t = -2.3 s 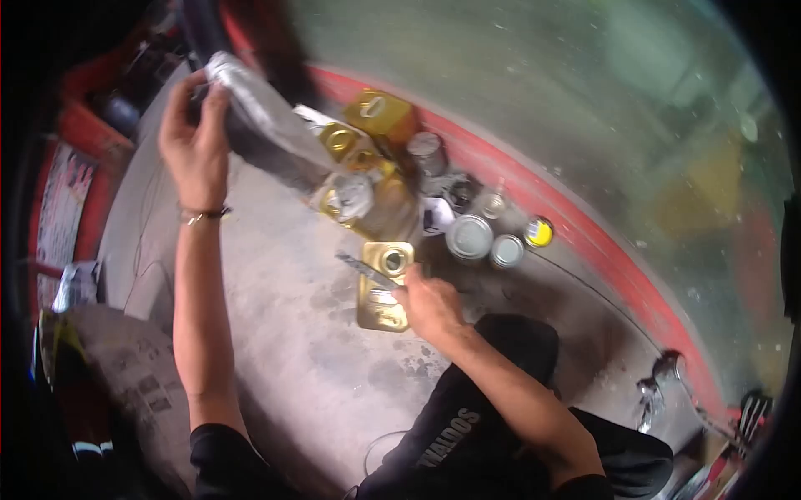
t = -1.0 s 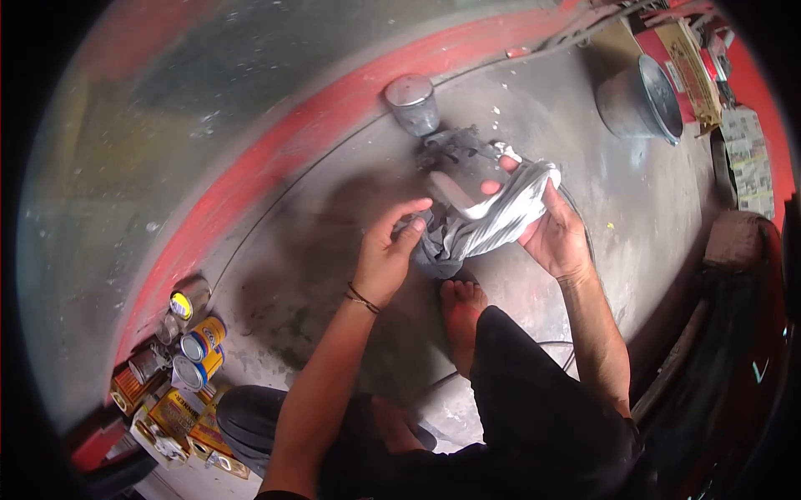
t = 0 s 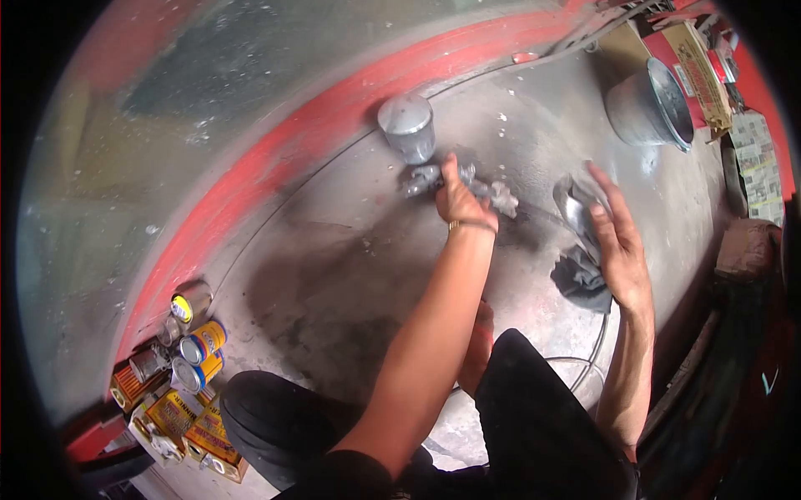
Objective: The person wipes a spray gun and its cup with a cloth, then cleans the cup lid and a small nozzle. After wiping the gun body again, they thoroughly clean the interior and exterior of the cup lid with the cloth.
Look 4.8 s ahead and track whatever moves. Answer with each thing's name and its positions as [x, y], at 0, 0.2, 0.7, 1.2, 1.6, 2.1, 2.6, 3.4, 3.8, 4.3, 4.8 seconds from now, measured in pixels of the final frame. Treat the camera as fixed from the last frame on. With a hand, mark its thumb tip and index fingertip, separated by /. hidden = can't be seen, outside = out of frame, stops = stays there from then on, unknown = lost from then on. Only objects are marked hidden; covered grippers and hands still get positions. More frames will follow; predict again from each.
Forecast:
white and grey cloth: [578, 210] [479, 153] [433, 176] [410, 187] [434, 217] [340, 221] [267, 241] [335, 243] [283, 235] [326, 204] [334, 221]
metal spray gun with cup: [428, 165] [386, 222] [322, 286] [269, 296] [254, 301] [250, 300] [252, 299] [282, 293] [260, 271] [262, 285] [278, 280]
round metal cup lid: [404, 114] [376, 173] [333, 240] [390, 263] [420, 276] stops
left hand: [450, 151]/[464, 163] [417, 219]/[418, 226] [373, 285]/[373, 285] [310, 289]/[314, 284] [284, 312]/[289, 317] [289, 301]/[296, 309] [306, 287]/[305, 289] [326, 289]/[323, 296] [299, 272]/[306, 281] [316, 276]/[315, 279] [317, 279]/[326, 285]
right hand: [595, 201]/[587, 179] [469, 195]/[467, 139] [328, 266]/[309, 213] [420, 207]/[423, 169] [422, 235]/[422, 184] [367, 216]/[327, 189] [327, 264]/[267, 253] [365, 272]/[342, 261] [282, 240]/[284, 212] [316, 206]/[311, 179] [310, 215]/[316, 197]

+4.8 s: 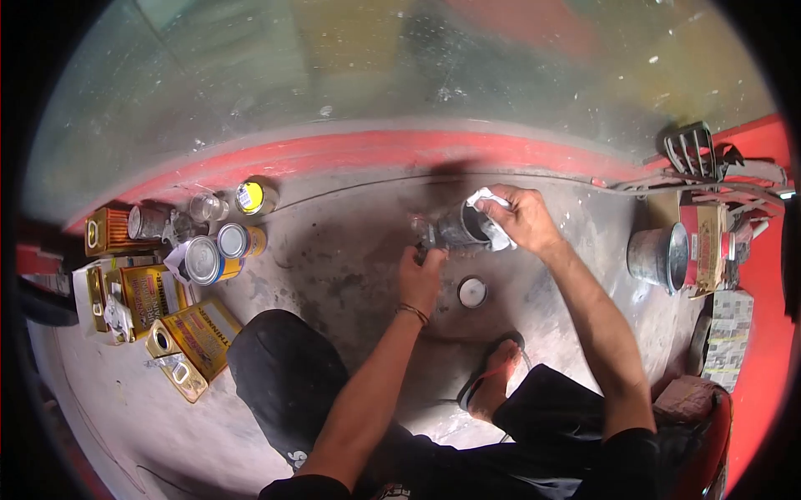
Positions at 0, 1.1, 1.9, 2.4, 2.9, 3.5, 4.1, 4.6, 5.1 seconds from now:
white and grey cloth: [493, 220] [494, 244] [463, 230] [427, 244] [416, 245] [472, 235] [456, 229] [434, 234] [450, 242]
metal spray gun with cup: [441, 232] [393, 212] [430, 264] [418, 285] [417, 281] [475, 282] [472, 284] [441, 275] [447, 284]
left hand: [439, 250]/[431, 259] [393, 241]/[399, 252] [427, 286]/[413, 276] [413, 308]/[413, 283] [409, 303]/[398, 286] [454, 294]/[446, 253] [454, 297]/[442, 256] [420, 291]/[406, 246] [440, 297]/[432, 249]
right hand: [484, 207]/[485, 198] [472, 230]/[476, 202] [455, 238]/[440, 236] [415, 252]/[410, 251] [411, 251]/[404, 244] [482, 231]/[466, 235] [443, 248]/[456, 250] [427, 240]/[418, 234] [442, 248]/[431, 253]

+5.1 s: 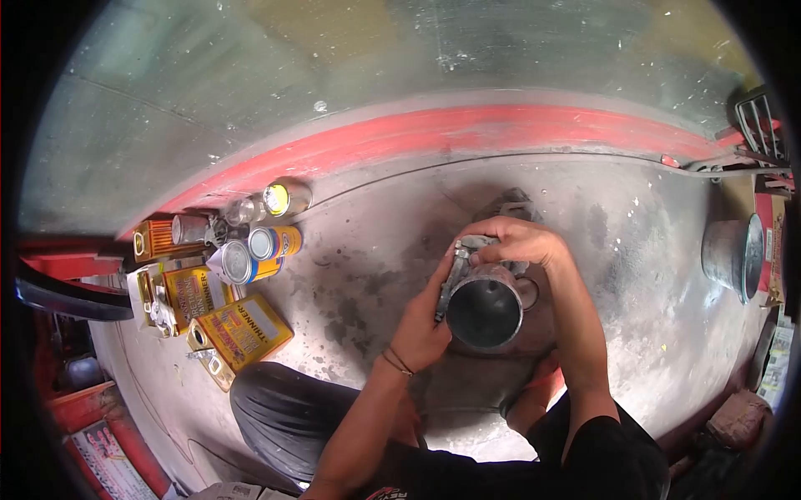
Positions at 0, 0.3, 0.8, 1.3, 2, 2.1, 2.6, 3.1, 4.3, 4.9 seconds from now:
white and grey cloth: [478, 242] [474, 239] [464, 236] [467, 240] [465, 238] [467, 236] [463, 244] [520, 231] [478, 258] [489, 261]
metal spray gun with cup: [471, 295] [471, 292] [468, 290] [481, 296] [475, 296] [469, 295] [484, 300] [454, 270] [421, 241] [427, 244]
left hand: [462, 309]/[453, 252] [459, 310]/[448, 254] [448, 309]/[434, 251] [455, 313]/[431, 254] [452, 315]/[433, 253] [450, 315]/[431, 250] [455, 324]/[427, 260] [437, 302]/[401, 256] [425, 256]/[427, 248] [431, 265]/[426, 255]
right hand: [466, 251]/[457, 255] [457, 247]/[464, 259] [454, 256]/[440, 252] [452, 263]/[451, 260] [457, 259]/[448, 254] [461, 257]/[445, 251] [455, 264]/[454, 259] [503, 261]/[493, 226] [466, 245]/[468, 232] [427, 258]/[420, 262]

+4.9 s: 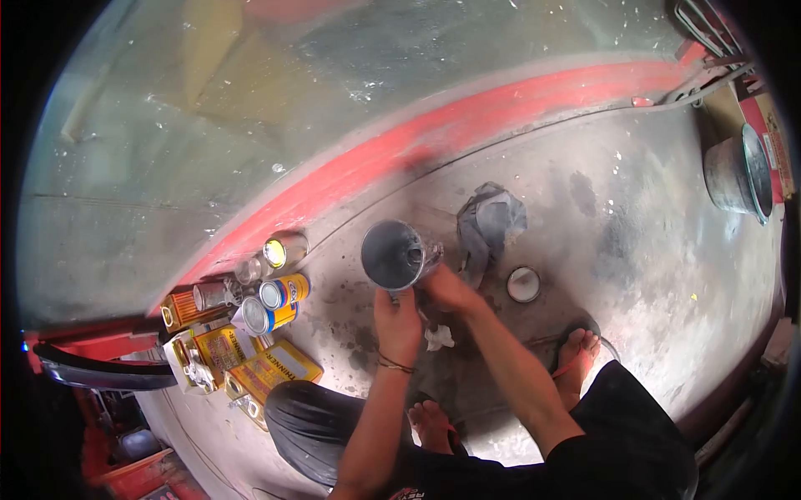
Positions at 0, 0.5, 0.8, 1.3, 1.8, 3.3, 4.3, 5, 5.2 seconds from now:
white and grey cloth: [469, 262] [437, 265] [424, 279] [428, 293] [463, 262] [237, 141] [312, 179] [327, 278] [276, 225]
metal spray gun with cup: [400, 262] [385, 258] [367, 258] [358, 264] [398, 267] [495, 77] [394, 192] [401, 211] [426, 202]
left hand: [407, 281]/[404, 273] [384, 274]/[392, 266] [364, 275]/[376, 266] [356, 281]/[371, 269] [393, 286]/[404, 281] [392, 302]/[346, 197] [263, 159]/[292, 136] [255, 194]/[302, 189] [214, 205]/[246, 168]
right hand: [407, 275]/[404, 280] [410, 288]/[411, 271] [413, 309]/[407, 296] [436, 302]/[430, 292] [402, 265]/[393, 262] [492, 283]/[493, 251] [425, 332]/[443, 316] [436, 349]/[421, 344] [451, 326]/[446, 329]

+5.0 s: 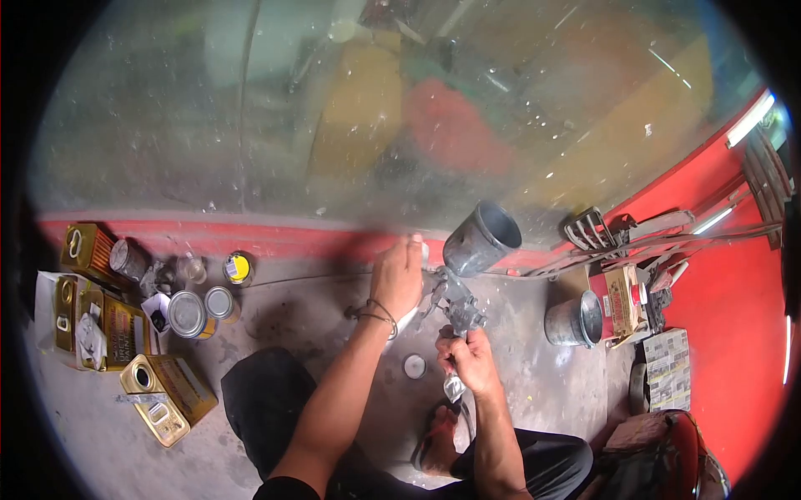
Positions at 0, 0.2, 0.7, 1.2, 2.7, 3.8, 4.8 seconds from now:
white and grey cloth: [413, 294] [396, 255] [409, 249] [463, 275] [463, 378] [434, 364] [430, 312]
metal spray gun with cup: [463, 278] [455, 280] [408, 306] [459, 308] [553, 324] [543, 323] [480, 313]
left hand: [416, 236]/[414, 247] [360, 215]/[384, 213] [399, 252]/[405, 234] [457, 278]/[460, 266] [495, 362]/[490, 369] [472, 345]/[471, 338] [435, 297]/[437, 295]
right hand: [450, 343]/[445, 339] [444, 341]/[440, 343] [416, 360]/[411, 324] [435, 350]/[434, 331] [553, 321]/[532, 320] [543, 322]/[517, 326] [465, 325]/[458, 342]

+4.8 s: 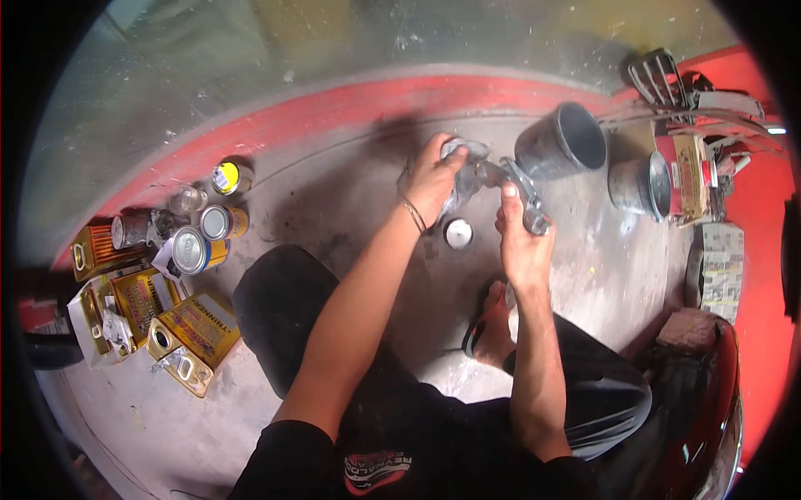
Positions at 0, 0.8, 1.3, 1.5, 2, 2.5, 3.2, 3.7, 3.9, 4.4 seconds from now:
white and grey cloth: [461, 169] [424, 148] [427, 136] [394, 149] [396, 144] [403, 144] [357, 142] [337, 153] [336, 175] [375, 169]
metal spray gun with cup: [528, 169] [555, 253] [585, 255] [583, 259] [556, 271] [542, 266] [529, 253] [514, 190] [503, 157] [512, 129]
left hand: [464, 148]/[468, 145] [422, 122]/[419, 114] [422, 110]/[416, 101] [385, 118]/[380, 107] [384, 119]/[377, 104] [389, 115]/[382, 98] [337, 119]/[332, 106] [312, 136]/[305, 124] [305, 160]/[302, 147] [353, 155]/[362, 141]
right hand: [508, 187]/[500, 212] [538, 268]/[536, 282] [570, 278]/[575, 297] [570, 285]/[574, 288] [539, 290]/[542, 281] [536, 295]/[540, 280] [522, 279]/[525, 268] [507, 220]/[506, 216] [499, 179]/[499, 180] [504, 154]/[501, 123]

